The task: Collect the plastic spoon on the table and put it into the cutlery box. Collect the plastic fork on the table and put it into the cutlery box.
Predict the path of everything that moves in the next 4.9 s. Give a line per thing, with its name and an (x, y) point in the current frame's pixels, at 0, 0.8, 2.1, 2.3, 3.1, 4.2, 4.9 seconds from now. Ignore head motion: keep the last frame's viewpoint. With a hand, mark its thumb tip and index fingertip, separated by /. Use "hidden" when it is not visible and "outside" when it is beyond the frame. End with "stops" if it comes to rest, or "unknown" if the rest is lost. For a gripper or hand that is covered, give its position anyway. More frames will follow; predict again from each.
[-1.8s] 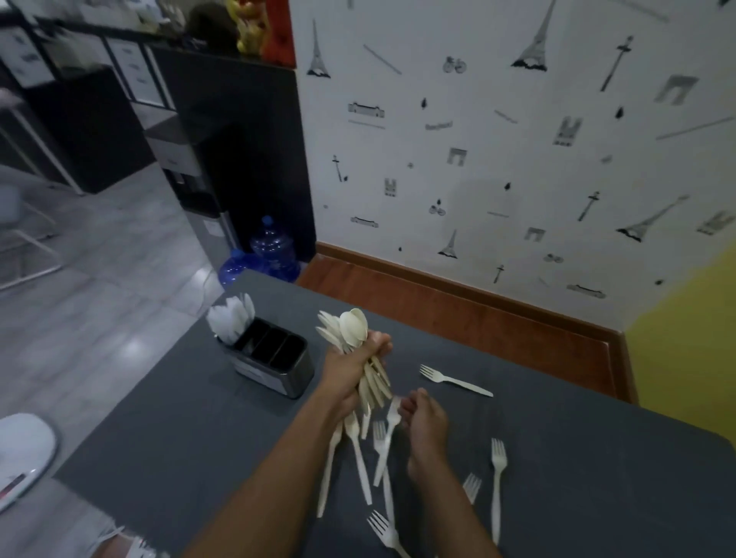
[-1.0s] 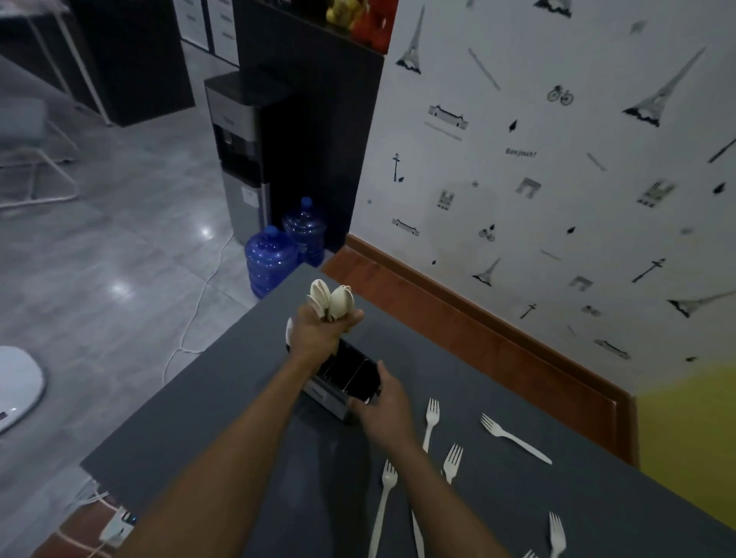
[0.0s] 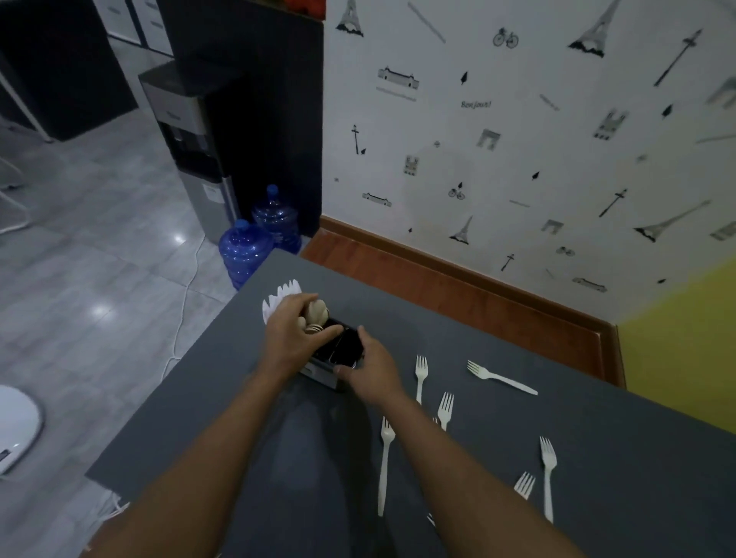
white plastic fork: (456, 473) (456, 473) (456, 473) (456, 473) (456, 473) (456, 473) (443, 444)
white plastic fork: (423, 463) (423, 463) (423, 463) (423, 463) (423, 463) (423, 463) (419, 448)
white plastic fork: (384, 464) (384, 464) (384, 464) (384, 464) (384, 464) (387, 443) hidden
white plastic fork: outside outside outside outside (500, 557) (387, 440) hidden
white plastic fork: (523, 487) (523, 487) (523, 487) (523, 487) (550, 471) hidden hidden
white plastic fork: hidden outside outside (567, 544) (583, 489) hidden hidden
left hand: (338, 331)/(316, 300) (452, 442)/(449, 416) outside outside (497, 554)/(466, 546) (406, 464)/(390, 470) (429, 439)/(412, 448)
right hand: (334, 369)/(363, 328) (503, 460)/(525, 432) outside (535, 534)/(548, 527) (544, 490)/(558, 502) (459, 423)/(465, 436) (451, 463)/(460, 465)

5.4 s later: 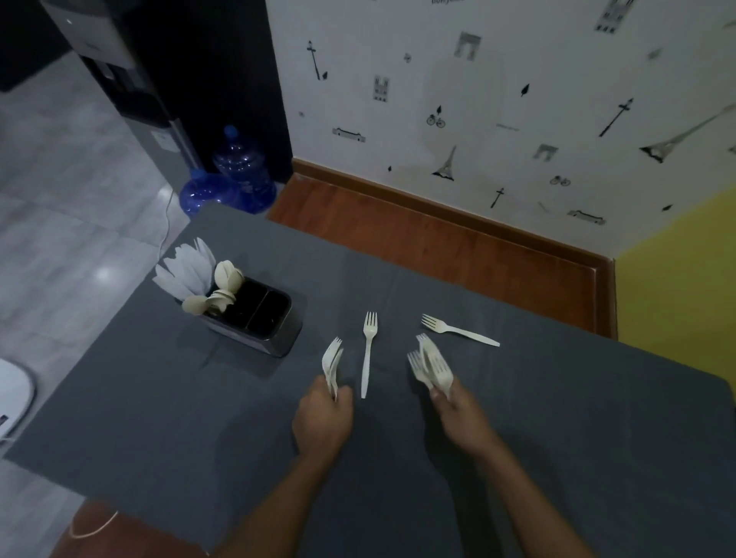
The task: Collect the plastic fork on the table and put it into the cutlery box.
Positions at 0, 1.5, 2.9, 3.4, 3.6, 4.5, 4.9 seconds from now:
bunch of white plastic forks: hidden (383, 345) (440, 334) (467, 320) (470, 320) (209, 239) (204, 246)
left hand: (340, 388)/(330, 396) (381, 326)/(392, 350) (469, 323)/(463, 325) (513, 351)/(510, 348) (518, 349)/(514, 340) (255, 243)/(251, 241) (246, 250)/(239, 258)
right hand: (434, 391)/(431, 383) (395, 380)/(386, 379) (482, 387)/(463, 385) (510, 382)/(482, 364) (522, 385)/(487, 368) (283, 316)/(305, 302) (262, 341)/(287, 291)

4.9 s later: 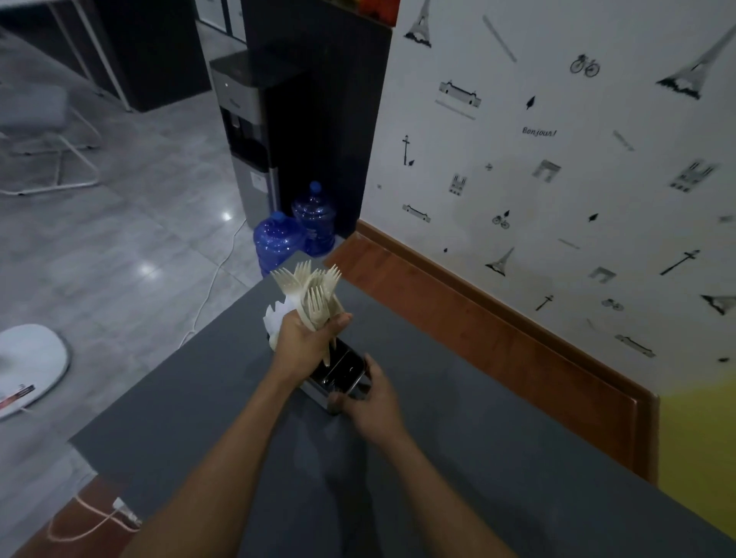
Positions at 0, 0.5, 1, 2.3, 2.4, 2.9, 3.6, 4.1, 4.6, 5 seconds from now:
metal and black cutlery box: (333, 377) (333, 377) (333, 377) (333, 377) (333, 377) (333, 377) (333, 377) (316, 372) (317, 373) (380, 384)
bunch of white plastic forks: (313, 304) (319, 323) (321, 326) (337, 332) (337, 331) (334, 338) (334, 348) stops
left hand: (347, 317)/(337, 321) (349, 341)/(343, 339) (345, 354)/(335, 338) (358, 352)/(335, 328) (358, 348)/(335, 327) (354, 339)/(332, 324) (346, 356)/(330, 327) (243, 275)/(251, 271) (279, 338)/(288, 337) (343, 347)/(347, 346)
right hand: (334, 402)/(362, 358) (331, 400)/(361, 357) (330, 400)/(360, 357) (328, 402)/(356, 357) (328, 402)/(356, 357) (326, 401)/(356, 355) (323, 401)/(356, 356) (345, 378)/(352, 375) (350, 385)/(355, 394) (426, 392)/(426, 400)

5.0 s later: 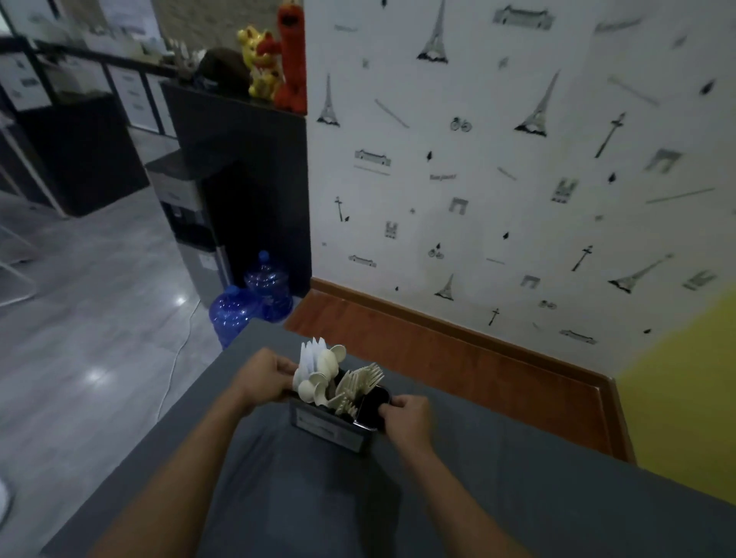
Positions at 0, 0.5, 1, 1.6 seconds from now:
metal and black cutlery box: (336, 416) (516, 442) (679, 525) outside
left hand: (297, 391)/(301, 390) (470, 403)/(458, 401) (621, 466)/(622, 470) (641, 527)/(640, 529)
right hand: (381, 415)/(383, 423) (576, 442)/(578, 450) outside outside

